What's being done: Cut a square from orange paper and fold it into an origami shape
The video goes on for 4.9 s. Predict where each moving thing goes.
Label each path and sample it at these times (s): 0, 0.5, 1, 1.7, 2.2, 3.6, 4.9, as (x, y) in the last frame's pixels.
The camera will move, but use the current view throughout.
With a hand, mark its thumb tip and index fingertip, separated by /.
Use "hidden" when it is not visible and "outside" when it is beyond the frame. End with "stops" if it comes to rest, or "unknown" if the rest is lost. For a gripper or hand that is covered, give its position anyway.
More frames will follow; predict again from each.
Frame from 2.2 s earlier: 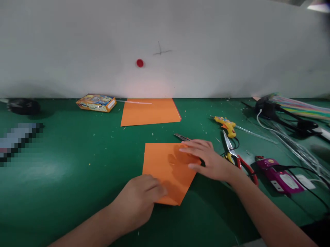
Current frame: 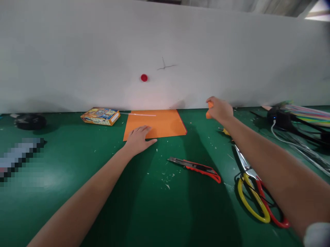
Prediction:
orange paper (folded, crumpled): (210, 110) (214, 117) stops
orange paper sheet: (155, 123) (156, 125) (154, 126) (153, 212) (150, 216) (130, 197) (172, 195)
red and black utility knife: (196, 167) (196, 167) (196, 167) (196, 167) (211, 169) (207, 165) (207, 165)
left hand: (154, 138)/(152, 128) (155, 137)/(151, 131) (144, 127)/(143, 128) (134, 234)/(151, 210) (113, 202)/(115, 184) unknown
right hand: (210, 109)/(207, 101) (190, 129)/(185, 114) (173, 130)/(166, 121) (203, 182)/(190, 169) (216, 178)/(206, 162) (189, 210)/(175, 192) (170, 209)/(161, 179)

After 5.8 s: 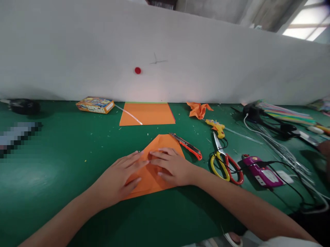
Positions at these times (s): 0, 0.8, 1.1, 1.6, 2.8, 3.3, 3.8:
orange paper sheet: (155, 168) (156, 166) (157, 161) stops
left hand: (139, 176)/(148, 162) (143, 193)/(152, 168) (139, 180)/(147, 166) (130, 172)/(140, 157) (127, 179)/(145, 165) (131, 182)/(143, 169) (132, 180)/(144, 168)
right hand: (160, 175)/(150, 162) (165, 169)/(151, 165) (160, 163)/(151, 158) (161, 165)/(152, 159) (166, 167)/(155, 161) stops

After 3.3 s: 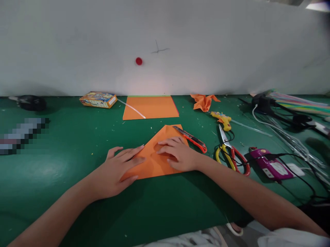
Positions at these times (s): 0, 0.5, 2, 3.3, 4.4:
left hand: (135, 174)/(146, 162) (136, 172)/(147, 161) (135, 168)/(145, 154) (115, 184)/(128, 165) (114, 182)/(125, 173)

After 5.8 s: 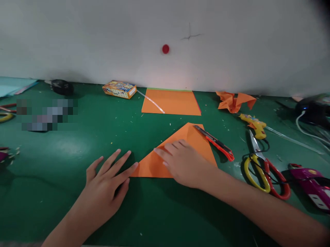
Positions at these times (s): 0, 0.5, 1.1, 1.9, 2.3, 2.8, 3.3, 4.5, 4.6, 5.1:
right hand: (166, 161)/(156, 150) (139, 180)/(137, 157) (155, 161)/(149, 152) (168, 149)/(162, 142) (147, 176)/(140, 159) (173, 144)/(167, 139) (171, 149)/(160, 146) (172, 146)/(163, 142) (168, 149)/(159, 144) (185, 130)/(175, 131)

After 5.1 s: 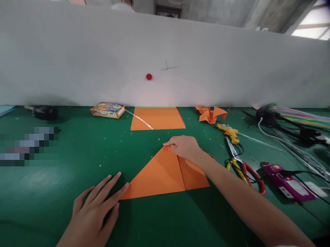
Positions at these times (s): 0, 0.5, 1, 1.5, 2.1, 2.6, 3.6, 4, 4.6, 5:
orange paper sheet: (166, 172) (166, 170) (166, 169) (166, 170) (165, 169) (165, 169) (167, 170) (169, 169) (173, 177) (173, 172)
red and black utility knife: (209, 155) (209, 155) (209, 155) (209, 155) (209, 155) hidden hidden hidden hidden (198, 147)
left hand: (114, 202)/(128, 183) (114, 202)/(129, 183) (115, 202)/(129, 183) (115, 203)/(129, 183) (115, 202)/(129, 183) (115, 203)/(129, 183) (161, 167)/(159, 153) (112, 218)/(125, 195) (121, 189)/(119, 199) (158, 161)/(164, 151)
right hand: (173, 144)/(165, 146) (179, 142)/(169, 141) (181, 140)/(172, 138) (154, 182)/(140, 175) (165, 159)/(152, 158) (177, 140)/(171, 138) (178, 142)/(171, 138) (179, 142)/(171, 139) (192, 147)/(180, 143) (197, 151)/(194, 141)

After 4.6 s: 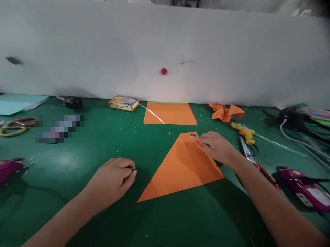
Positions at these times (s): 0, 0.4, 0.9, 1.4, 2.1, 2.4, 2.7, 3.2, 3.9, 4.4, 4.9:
red and black utility knife: hidden (206, 142) (210, 140) (200, 142) (189, 141) (189, 141) (189, 141) stops
left hand: (135, 171)/(132, 180) (168, 152)/(174, 143) (173, 153)/(175, 144) (173, 156)/(173, 145) (173, 156)/(175, 139) stops
right hand: (201, 142)/(190, 137) (207, 146)/(204, 137) (212, 147)/(206, 137) (201, 146)/(195, 134) (190, 145)/(182, 136) (189, 145)/(182, 137) (189, 145)/(181, 137) stops

